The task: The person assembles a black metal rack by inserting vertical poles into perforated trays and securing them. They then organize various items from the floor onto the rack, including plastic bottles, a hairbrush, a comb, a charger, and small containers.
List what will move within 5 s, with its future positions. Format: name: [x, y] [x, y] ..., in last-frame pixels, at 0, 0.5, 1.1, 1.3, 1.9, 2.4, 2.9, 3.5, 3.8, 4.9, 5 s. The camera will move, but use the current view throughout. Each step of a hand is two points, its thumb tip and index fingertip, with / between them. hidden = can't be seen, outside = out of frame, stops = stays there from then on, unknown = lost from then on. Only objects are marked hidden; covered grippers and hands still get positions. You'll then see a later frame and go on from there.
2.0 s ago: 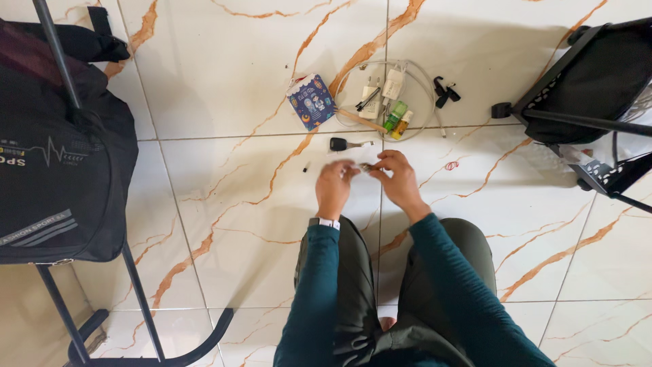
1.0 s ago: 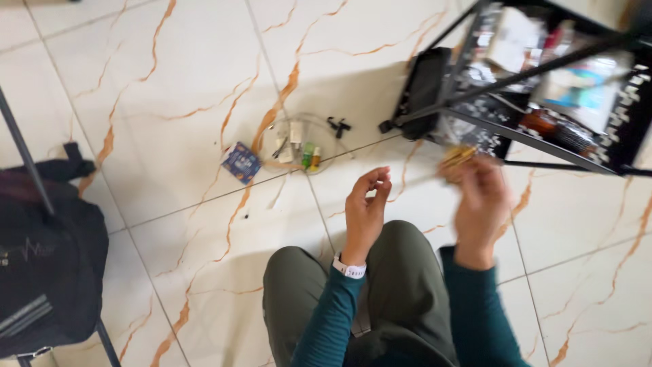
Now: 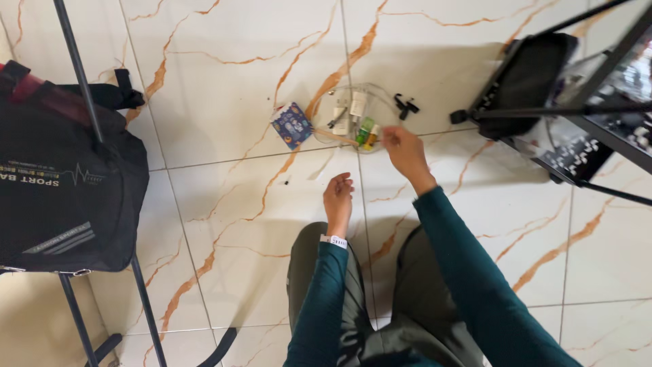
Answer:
white charger with cable: [359, 104] [365, 98] [523, 242] outside outside hidden hidden hidden hidden hidden hidden
white plug adapter: [340, 120] [340, 120] [340, 120] [340, 120] [340, 120] [340, 120] [340, 120] [340, 120] [340, 120] [360, 172] [383, 168]
small green and yellow bottles: [367, 134] [367, 134] [367, 134] [367, 134] [367, 134] [367, 134] [367, 134] [367, 134] [362, 134] [413, 161] [473, 158]
left hand: [348, 181]/[350, 175] [332, 155]/[329, 147] [440, 224]/[436, 218] [397, 242]/[401, 243] unknown
right hand: [383, 138]/[385, 130] [364, 102]/[370, 88] [521, 252]/[513, 220] outside outside unknown

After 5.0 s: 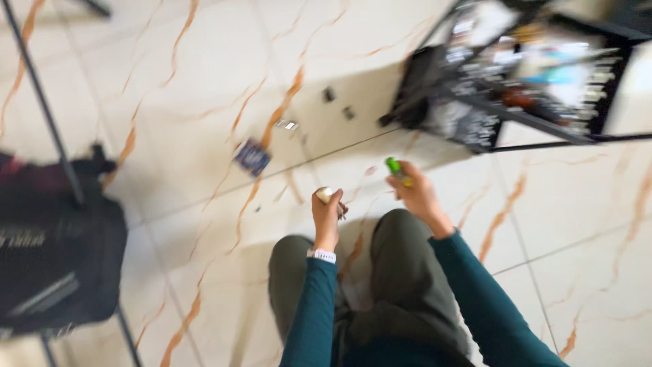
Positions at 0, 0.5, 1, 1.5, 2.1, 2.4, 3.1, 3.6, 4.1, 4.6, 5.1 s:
white plug adapter: [324, 195] [497, 166] [319, 205] [279, 198] [285, 188] [323, 177] outside outside outside outside outside
small green and yellow bottles: [397, 170] [620, 72] hidden hidden hidden hidden hidden hidden hidden hidden hidden
black plastic hook: [348, 112] [348, 112] [348, 112] [355, 115] hidden hidden outside outside outside hidden hidden
black plastic hook: [328, 94] [328, 94] [328, 94] [328, 94] [324, 134] [344, 169] outside outside outside outside outside
left hand: [340, 192]/[330, 189] [506, 173]/[489, 158] [335, 203]/[326, 198] [294, 200]/[288, 196] [304, 187]/[301, 184] [327, 172]/[334, 159] [629, 168]/outside outside outside outside outside
right hand: [390, 181]/[396, 167] [608, 77]/[637, 71] [376, 158]/[374, 148] [356, 116]/[353, 111] [330, 144]/[330, 146] [354, 185]/[350, 172] outside outside outside unknown

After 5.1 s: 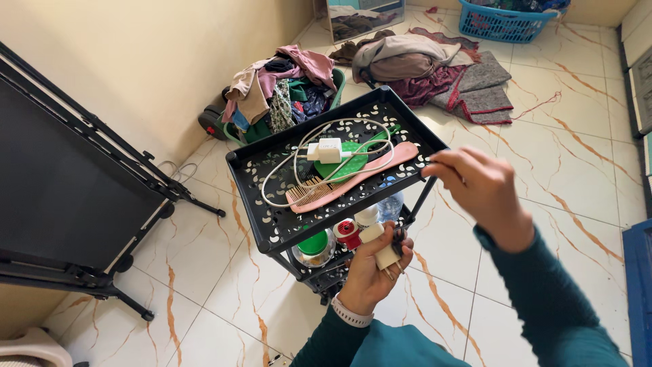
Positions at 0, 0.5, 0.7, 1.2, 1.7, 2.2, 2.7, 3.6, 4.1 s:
white plug adapter: [381, 248] [369, 247] [367, 247] [359, 255] [321, 275] [312, 281] [315, 272] [342, 293] [345, 294]
black-headed key: [397, 243] [387, 239] [382, 240] [366, 250] [348, 261] [328, 272] [333, 262] [361, 251] hidden
black plastic hook: [427, 171] [420, 180] [417, 183] [410, 191] stops
black plastic hook: [398, 234] [387, 233] [382, 233] [372, 239] [354, 235] [336, 231] [320, 227] stops
left hand: [389, 227]/[393, 225] [376, 229]/[387, 210] [370, 227]/[376, 222] [360, 234]/[373, 227] [318, 251]/[329, 242] [305, 258]/[319, 247] [311, 251]/[325, 238] [344, 277]/[348, 270] [346, 277]/[351, 269]
right hand: [425, 168]/[433, 160] [408, 186]/[407, 185] [409, 187]/[410, 181] [384, 249]/[374, 236] [343, 257]/[334, 241] [344, 261]/[319, 245] [343, 256]/[327, 250] [370, 248]/[367, 241] [360, 248]/[358, 245]

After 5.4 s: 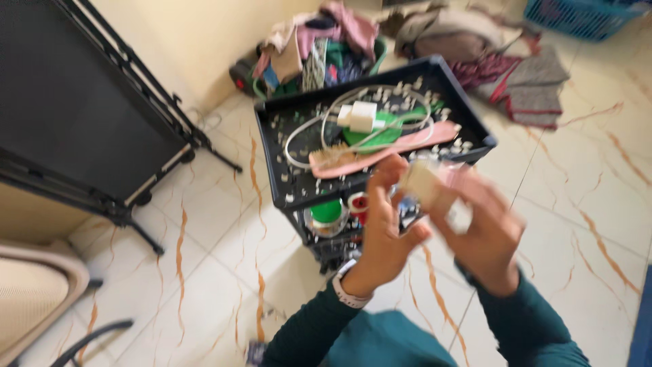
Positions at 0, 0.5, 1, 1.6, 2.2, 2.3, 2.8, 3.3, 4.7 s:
white plug adapter: [426, 186] [433, 115] hidden hidden hidden hidden hidden hidden hidden
blue patterned packet: [256, 353] [256, 353] [256, 353] [256, 353] outside outside outside outside outside
flat wooden stick: hidden hidden hidden outside outside outside outside outside [297, 355]
left hand: [417, 233]/[393, 169] [301, 170]/[322, 128] outside outside outside outside outside outside [299, 358]/[297, 363]
right hand: [434, 195]/[451, 175] [468, 116]/[480, 100] [383, 291]/[382, 289] outside [256, 358]/[248, 345] [260, 336]/[249, 328] [246, 366]/[246, 363] [287, 325]/[287, 323] [319, 333]/[319, 328]

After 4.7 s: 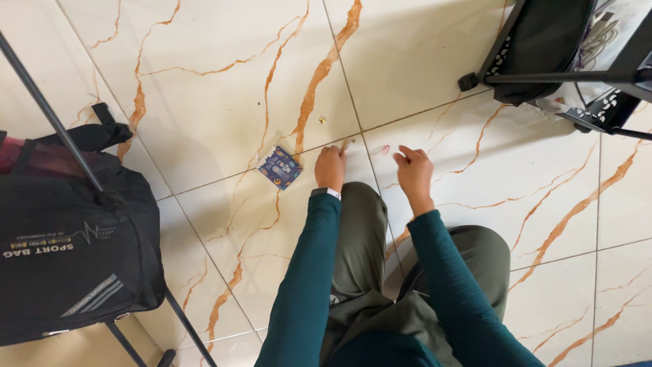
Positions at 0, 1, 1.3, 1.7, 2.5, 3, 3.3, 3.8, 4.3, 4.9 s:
blue patterned packet: [279, 167] [278, 171] [332, 191] [542, 262] outside outside stops
flat wooden stick: [343, 147] [265, 169] [324, 190] [515, 239] outside outside outside outside hidden hidden
thin white stick: hidden [341, 183] [378, 186] [523, 268] outside outside outside outside hidden hidden
left hand: [344, 152]/[338, 154] [273, 168]/[271, 173] [319, 184]/[318, 182] [518, 226]/[511, 216] outside outside outside outside [451, 275]/[475, 247] unknown
right hand: [396, 154]/[399, 147] [342, 163]/[340, 170] [378, 191]/[370, 192] [538, 221]/[517, 209] outside outside outside outside outside unknown

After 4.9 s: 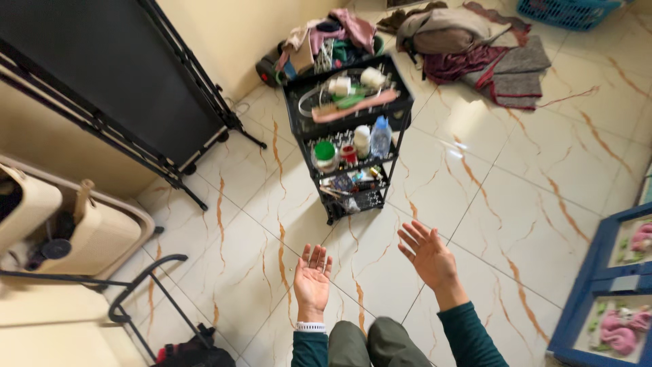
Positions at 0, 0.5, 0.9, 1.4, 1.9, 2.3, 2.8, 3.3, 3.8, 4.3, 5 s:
small clear green bottle: hidden hidden [388, 111] [388, 111] [388, 111] [388, 111] [403, 109] [425, 105] [406, 83] [367, 172] [394, 164]
left hand: [300, 259]/[310, 246] [281, 217]/[295, 202] [282, 154]/[295, 137] [373, 27]/[384, 10] [404, 43]/[406, 37] [418, 97]/[417, 94] [436, 113]/[435, 107] [430, 75]/[433, 71] [409, 74]/[408, 64] [336, 160]/[333, 147] [324, 207]/[324, 193]
right hand: [436, 228]/[412, 221] [455, 167]/[427, 165] [449, 113]/[424, 111] [472, 2]/[453, 6] [448, 19]/[439, 27] [411, 79]/[408, 80] [383, 91]/[381, 91] [422, 55]/[419, 54] [417, 5]/[411, 4] [376, 112]/[370, 113] [386, 129]/[388, 129]

